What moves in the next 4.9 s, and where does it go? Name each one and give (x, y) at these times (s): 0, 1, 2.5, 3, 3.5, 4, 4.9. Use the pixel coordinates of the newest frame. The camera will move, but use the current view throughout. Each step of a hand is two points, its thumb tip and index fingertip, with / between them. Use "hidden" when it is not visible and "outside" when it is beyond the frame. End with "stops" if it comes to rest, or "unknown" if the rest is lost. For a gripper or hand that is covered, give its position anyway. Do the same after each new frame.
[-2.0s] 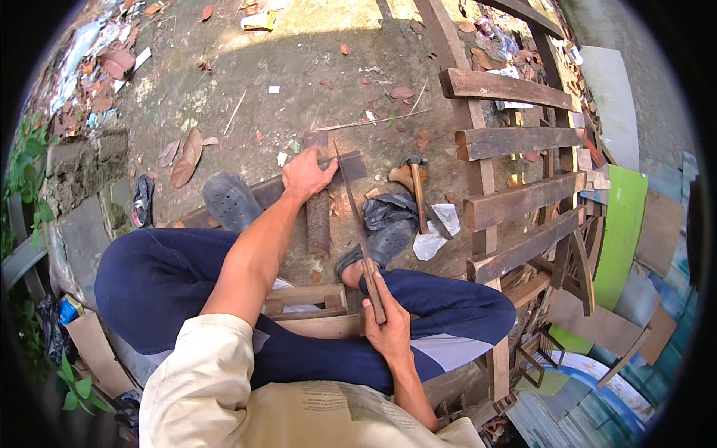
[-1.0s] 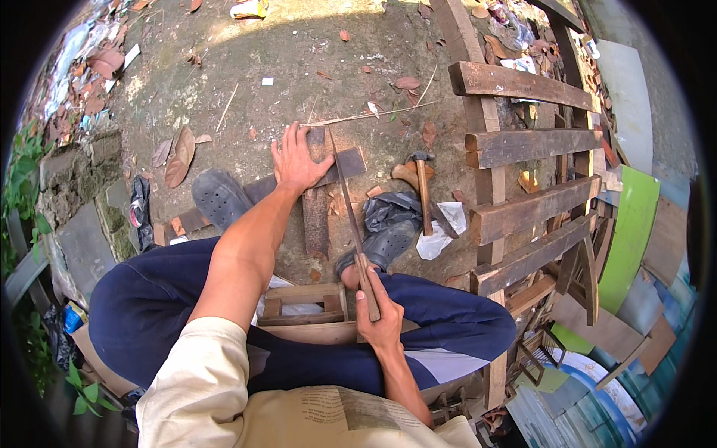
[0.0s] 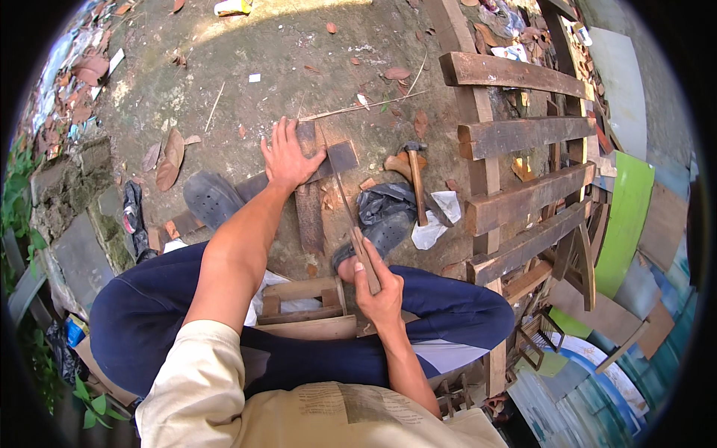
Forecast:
hand saw with wooden handle: (351, 216) (344, 203) (339, 178) (338, 192) (352, 234) (355, 249) (344, 191)
left hand: (321, 152)/(291, 120) (318, 153)/(285, 121) (314, 150)/(296, 120) (308, 148)/(291, 120) (304, 148)/(289, 120) (308, 150)/(291, 121) (313, 152)/(295, 122)
right hand: (359, 267)/(366, 238) (354, 249)/(360, 221) (349, 219)/(357, 195) (347, 228)/(356, 203) (362, 294)/(372, 263) (371, 315)/(379, 285) (349, 229)/(359, 205)

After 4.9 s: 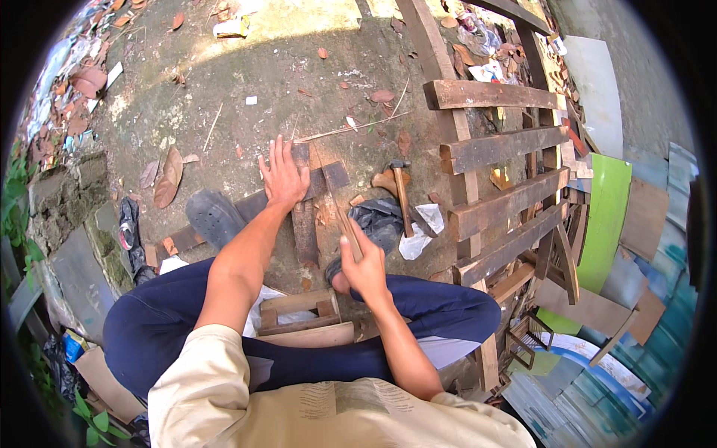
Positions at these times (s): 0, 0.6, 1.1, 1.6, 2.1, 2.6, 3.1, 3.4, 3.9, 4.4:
hand saw with wooden handle: (337, 206) (349, 240) (366, 289) (408, 290) (412, 277) (409, 264) (408, 267) (401, 264) (385, 273) (359, 275)
dark wooden plank: (253, 206) (251, 207) (251, 203) (251, 201) (252, 196) (253, 234) (248, 207) (247, 202) (252, 204) (249, 214)
left hand: (304, 171)/(287, 143) (301, 170)/(283, 143) (297, 161)/(283, 137) (329, 226)/(339, 200) (301, 190)/(269, 167) (302, 215)/(286, 194) (288, 191)/(269, 170) (279, 199)/(276, 164) (286, 205)/(281, 172) (292, 203)/(280, 169)
right hand: (344, 240)/(351, 218) (363, 289)/(368, 263) (389, 341)/(394, 320) (417, 341)/(426, 321) (426, 329)/(427, 304) (427, 325)/(431, 298) (425, 325)/(427, 298) (415, 323)/(420, 296) (389, 326)/(405, 293) (363, 320)/(380, 287)

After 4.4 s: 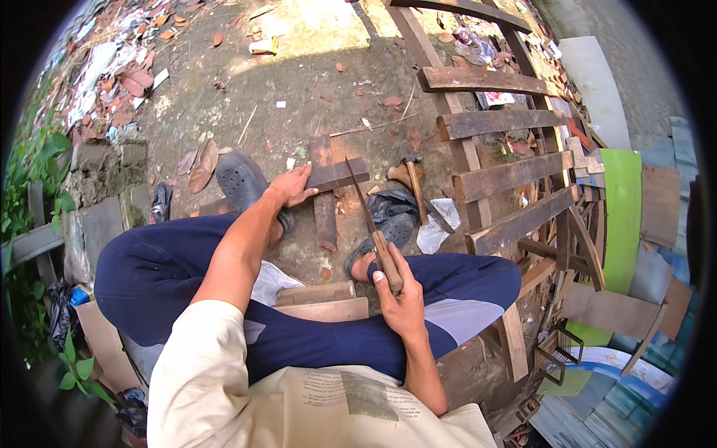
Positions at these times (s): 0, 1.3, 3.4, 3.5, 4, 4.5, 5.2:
hand saw with wooden handle: (372, 226) (361, 208) (352, 183) (352, 189) (359, 196) (355, 183) (357, 202)
left hand: (316, 191)/(307, 163) (330, 183)/(302, 168) (329, 185)/(300, 175) stops
right hand: (375, 273)/(392, 241) (355, 264)/(378, 223) (328, 216)/(359, 187) (326, 227)/(359, 196) (331, 230)/(363, 198) (328, 206)/(358, 186) (344, 228)/(366, 205)

